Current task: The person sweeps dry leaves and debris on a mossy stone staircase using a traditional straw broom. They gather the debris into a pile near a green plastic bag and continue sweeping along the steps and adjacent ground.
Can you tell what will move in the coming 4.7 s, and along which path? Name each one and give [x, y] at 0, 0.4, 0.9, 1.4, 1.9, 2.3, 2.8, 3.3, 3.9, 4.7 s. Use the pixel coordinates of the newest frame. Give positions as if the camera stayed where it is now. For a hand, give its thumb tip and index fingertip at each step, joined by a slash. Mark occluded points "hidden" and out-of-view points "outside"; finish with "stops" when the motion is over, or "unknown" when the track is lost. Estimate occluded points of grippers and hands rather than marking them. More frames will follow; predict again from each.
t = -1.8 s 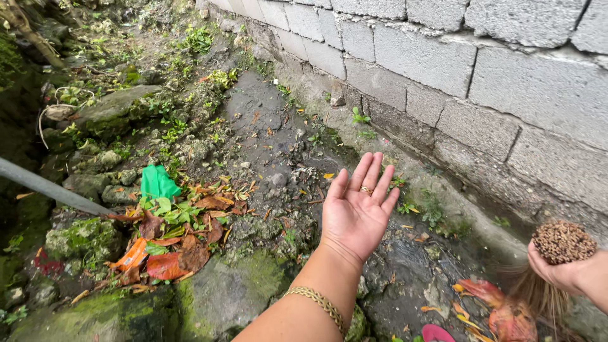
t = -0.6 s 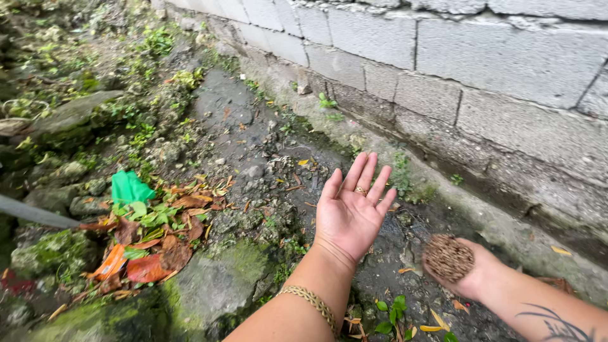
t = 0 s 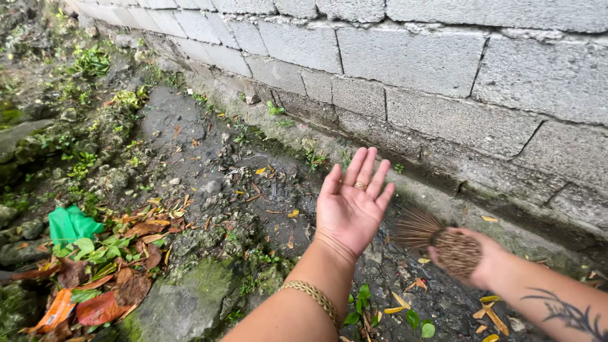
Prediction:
brown straw broom with black band: [445, 246] [471, 236] [555, 215] outside outside [559, 316] outside outside [510, 157] [456, 248]
left hand: [338, 165]/[366, 147] [366, 168]/[395, 150] [436, 151]/[470, 136] [599, 156]/outside outside outside outside [602, 137]/outside [370, 179]/[391, 140] outside
right hand: [463, 237]/[455, 240] [478, 216]/[465, 217] [583, 209]/[558, 199] outside outside [566, 296]/[556, 305] outside outside [489, 132]/[480, 146] [439, 234]/[447, 279]

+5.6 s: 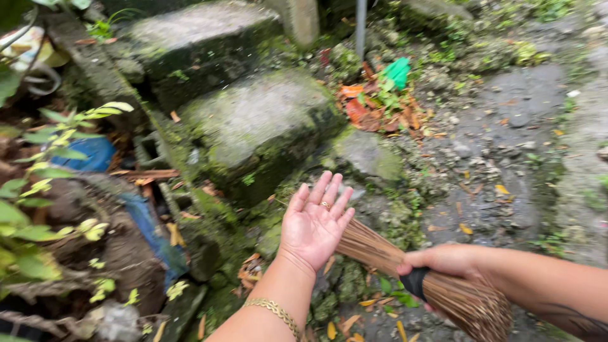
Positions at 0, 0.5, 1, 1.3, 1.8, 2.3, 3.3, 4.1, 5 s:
brown straw broom with black band: [418, 279] [292, 250] [274, 285] [281, 317] [301, 282] [309, 287] outside outside outside
left hand: [306, 186]/[332, 172] [173, 204]/[199, 188] [144, 225]/[173, 207] [159, 214]/[187, 197] [164, 212]/[192, 195] [209, 206]/[236, 195] [238, 225]/[274, 217] [24, 307]/[75, 288] outside/[31, 293]
right hand: [400, 269]/[411, 289] [287, 268]/[292, 269] [269, 291]/[276, 299] [275, 314]/[289, 331] [295, 289]/[304, 314] [300, 272]/[302, 301] outside outside outside

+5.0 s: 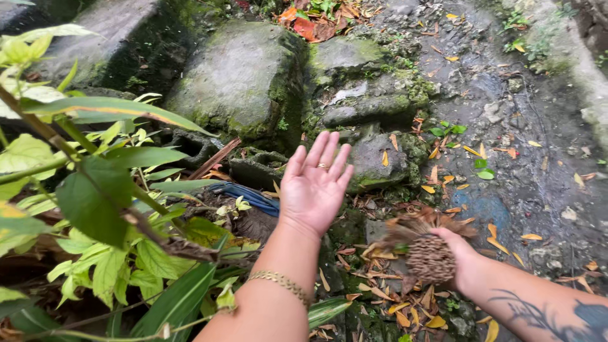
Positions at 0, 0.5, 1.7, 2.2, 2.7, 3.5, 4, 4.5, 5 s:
brown straw broom with black band: [427, 249] [402, 221] [382, 217] [397, 193] [420, 162] [437, 264] [440, 282] [440, 278] [526, 271]
dry brown and yellow leaves: [399, 290] [399, 290] [399, 290] [399, 290] [399, 290] [481, 231] [500, 234] [500, 225] [521, 212]
left hand: [301, 147]/[328, 132] [303, 159]/[328, 144] [309, 154]/[337, 139] [288, 149]/[311, 131] [294, 151]/[318, 132] [289, 154]/[310, 133] [317, 169]/[341, 149] [330, 173]/[355, 154] [377, 179]/[404, 159]
right hand: [425, 228]/[414, 239] [411, 206]/[397, 212] [386, 198]/[373, 204] [401, 175]/[388, 191] [421, 143]/[405, 157] [443, 248]/[426, 262] [444, 267]/[426, 283] [439, 268]/[429, 288] [528, 253]/[509, 266]

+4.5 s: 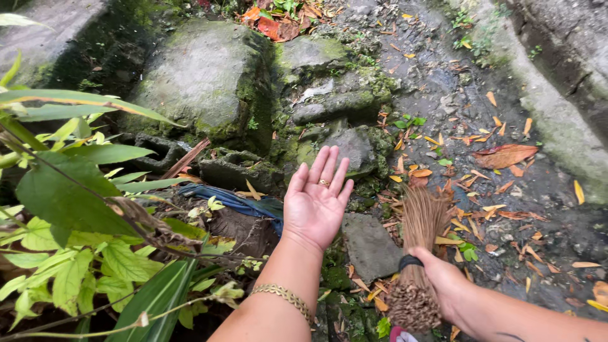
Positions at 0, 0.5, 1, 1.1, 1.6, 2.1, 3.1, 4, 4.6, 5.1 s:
brown straw broom with black band: [415, 261] [490, 247] [491, 318] [479, 341] outside outside outside outside outside [512, 307]
dry brown and yellow leaves: [465, 209] [484, 197] [480, 211] stops
left hand: [305, 165]/[328, 146] [350, 167]/[373, 146] [391, 204]/[408, 175] [395, 211]/[412, 182] [392, 255]/[416, 224] [385, 282]/[416, 254] [337, 278]/[364, 243] [384, 250]/[405, 222] [383, 247]/[402, 221] [412, 236]/[429, 212]
right hand: [413, 251]/[405, 272] [490, 230]/[475, 244] [497, 298]/[489, 326] [479, 325]/outside outside outside outside outside [511, 329]/outside [515, 291]/[512, 307]

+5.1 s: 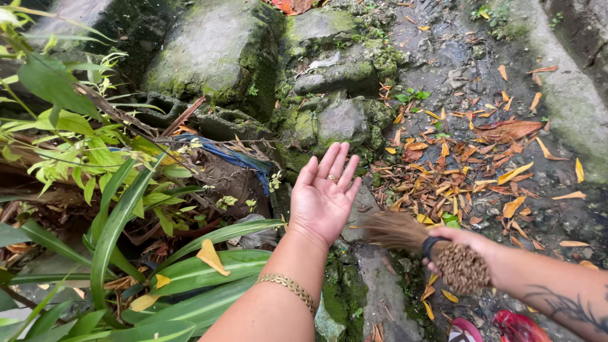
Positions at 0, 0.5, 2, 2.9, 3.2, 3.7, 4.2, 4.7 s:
brown straw broom with black band: [432, 248] [446, 277] [403, 239] [435, 199] [416, 192] [343, 165] [382, 146] [412, 161]
dry brown and yellow leaves: [451, 176] [451, 176] [451, 176] [475, 150] [468, 148] [468, 148] [457, 134] [475, 126]
left hand: [314, 158]/[339, 142] [337, 149]/[360, 133] [334, 136]/[358, 120] [320, 107]/[344, 94] [310, 69]/[336, 60] [278, 53]/[303, 45] [292, 51]/[317, 44] [311, 48]/[337, 42]
right hand: [437, 234]/[432, 249] [454, 266]/[449, 277] [407, 224]/[399, 239] [436, 188]/[426, 199] [415, 179]/[413, 198] [352, 150]/[345, 155] [391, 132]/[383, 140] [424, 146]/[409, 151]

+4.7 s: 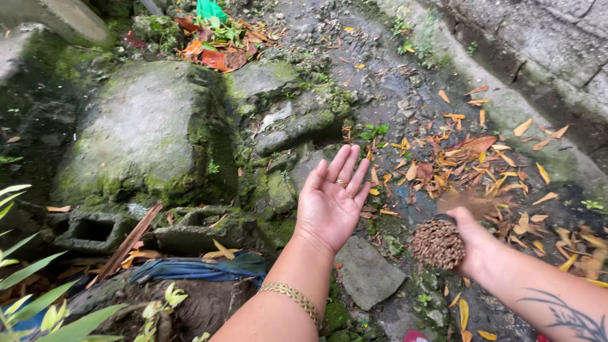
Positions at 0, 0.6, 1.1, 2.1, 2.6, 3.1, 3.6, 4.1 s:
brown straw broom with black band: [443, 235] [400, 238] [393, 236] [421, 108] [372, 97] [363, 67] [371, 71] [378, 83]
dry brown and yellow leaves: [480, 176] [427, 173] stops
left hand: [324, 161]/[350, 145] [313, 168]/[339, 150] [294, 169]/[320, 151] [276, 72]/[301, 50] [284, 28]/[301, 16] outside outside [291, 4]/outside
right hand: [449, 216]/[433, 224] [409, 215]/[400, 225] [399, 215]/[393, 224] [420, 83]/[409, 91] [371, 83]/[365, 92] [368, 59]/[355, 63] [373, 61]/[363, 71] [385, 73]/[373, 77]

